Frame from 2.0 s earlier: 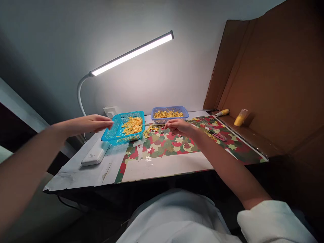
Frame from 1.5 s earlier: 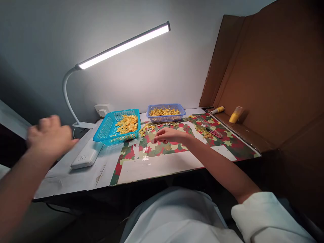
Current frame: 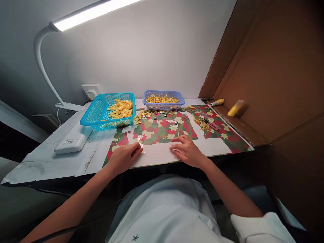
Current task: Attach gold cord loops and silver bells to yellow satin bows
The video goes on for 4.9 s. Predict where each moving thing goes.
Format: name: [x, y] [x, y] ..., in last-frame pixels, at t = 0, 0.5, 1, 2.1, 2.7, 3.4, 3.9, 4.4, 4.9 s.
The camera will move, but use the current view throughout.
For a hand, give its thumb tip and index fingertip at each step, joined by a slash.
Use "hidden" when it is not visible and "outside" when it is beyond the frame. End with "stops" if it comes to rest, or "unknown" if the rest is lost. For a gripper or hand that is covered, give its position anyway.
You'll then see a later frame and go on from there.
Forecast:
left hand: [141, 149]/[137, 154] [142, 150]/[137, 155] [141, 150]/[137, 155] [127, 155]/[121, 160] [125, 155]/[120, 160] [148, 151]/[148, 148] [160, 150]/[162, 145] [170, 134]/[164, 143] [165, 128]/[160, 137]
right hand: [174, 151]/[169, 152] [173, 149]/[170, 147] [165, 157]/[161, 153] [178, 152]/[173, 148] [172, 145]/[174, 147] [172, 146]/[174, 145] [171, 141]/[172, 144] [171, 133]/[171, 136] [165, 133]/[166, 131]

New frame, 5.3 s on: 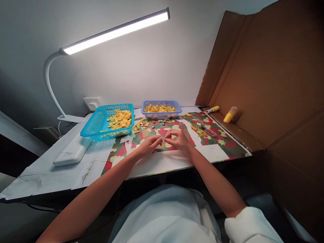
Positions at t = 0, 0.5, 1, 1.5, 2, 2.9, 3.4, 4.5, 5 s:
left hand: [164, 138]/[160, 147] [165, 145]/[165, 142] [165, 147]/[165, 145] [165, 147]/[164, 147] [165, 146]/[162, 148] [167, 147]/[162, 152] [167, 147]/[161, 152] [164, 148]/[159, 156] [163, 149]/[164, 146]
right hand: [163, 139]/[165, 142] [168, 137]/[167, 141] [169, 138]/[168, 144] [168, 142]/[168, 146] [167, 140]/[167, 143] [166, 146]/[168, 149] [166, 148]/[169, 151] [168, 146]/[169, 150] [168, 145]/[170, 149]

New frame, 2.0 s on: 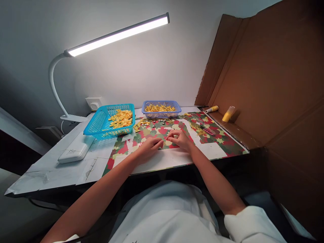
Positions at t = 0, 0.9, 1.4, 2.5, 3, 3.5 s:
left hand: [165, 144]/[163, 146] [167, 145]/[162, 150] [167, 145]/[161, 150] [164, 146]/[159, 153] [163, 147]/[164, 144] [163, 147]/[164, 143]
right hand: [167, 138]/[167, 141] [166, 144]/[168, 147] [166, 146]/[169, 149] [168, 144]/[169, 147] [168, 143]/[170, 146] [166, 145]/[166, 146]

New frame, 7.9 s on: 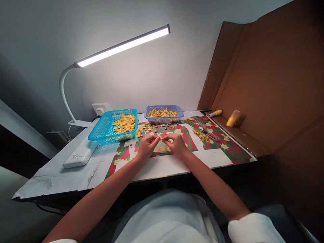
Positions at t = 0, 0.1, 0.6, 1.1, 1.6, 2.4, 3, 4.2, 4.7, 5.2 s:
thin gold cord: [160, 138] [161, 137] [162, 138] [161, 137] [162, 139] [164, 140] [163, 140] [157, 155] stops
left hand: [159, 137]/[159, 135] [159, 137]/[158, 135] [159, 137]/[160, 135] [160, 136]/[160, 134] [161, 138]/[162, 137] [165, 141]/[165, 140] [162, 139]/[165, 138] [156, 153]/[155, 161] stops
right hand: [161, 141]/[163, 141] [164, 138]/[165, 139] [163, 137]/[166, 138] [163, 138]/[164, 140] [162, 139]/[162, 141] [164, 139]/[163, 141] [164, 138]/[164, 139] [159, 157]/[154, 157] stops

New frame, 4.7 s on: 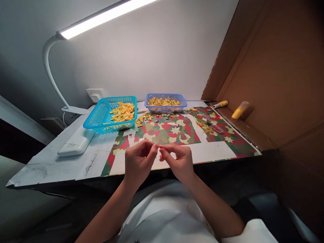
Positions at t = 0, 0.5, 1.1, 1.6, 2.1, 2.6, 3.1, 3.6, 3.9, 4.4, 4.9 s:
thin gold cord: [158, 146] [159, 146] [159, 146] [158, 146] [163, 123] [163, 126] [161, 127] stops
left hand: [157, 145]/[157, 153] [157, 145]/[157, 153] [156, 145]/[157, 153] [157, 146]/[157, 153] [165, 122]/[161, 129] [161, 122]/[161, 131] [158, 125]/[158, 132] stops
right hand: [160, 150]/[155, 149] [161, 149]/[156, 149] [160, 149]/[156, 149] [160, 149]/[157, 148] [164, 124]/[164, 125] [162, 124]/[165, 130] [161, 125]/[164, 131] [161, 126]/[162, 132] stops

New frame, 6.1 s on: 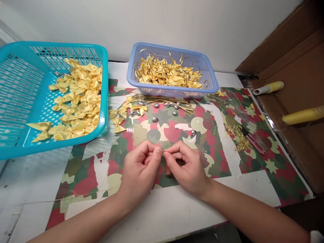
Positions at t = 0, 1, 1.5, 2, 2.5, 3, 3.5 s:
thin gold cord: [163, 151] [164, 151] [164, 151] [164, 152] [164, 152] [166, 156] [166, 157]
left hand: [159, 148]/[155, 163] [160, 149]/[158, 162] [160, 149]/[158, 163] [162, 149]/[160, 162] [161, 150]/[162, 159] [162, 154]/[165, 157] [161, 155]/[166, 157]
right hand: [165, 155]/[167, 159] [167, 155]/[171, 161] [168, 155]/[172, 161] [167, 155]/[172, 161] [168, 156]/[171, 162] [169, 158]/[172, 165] [170, 157]/[172, 165]

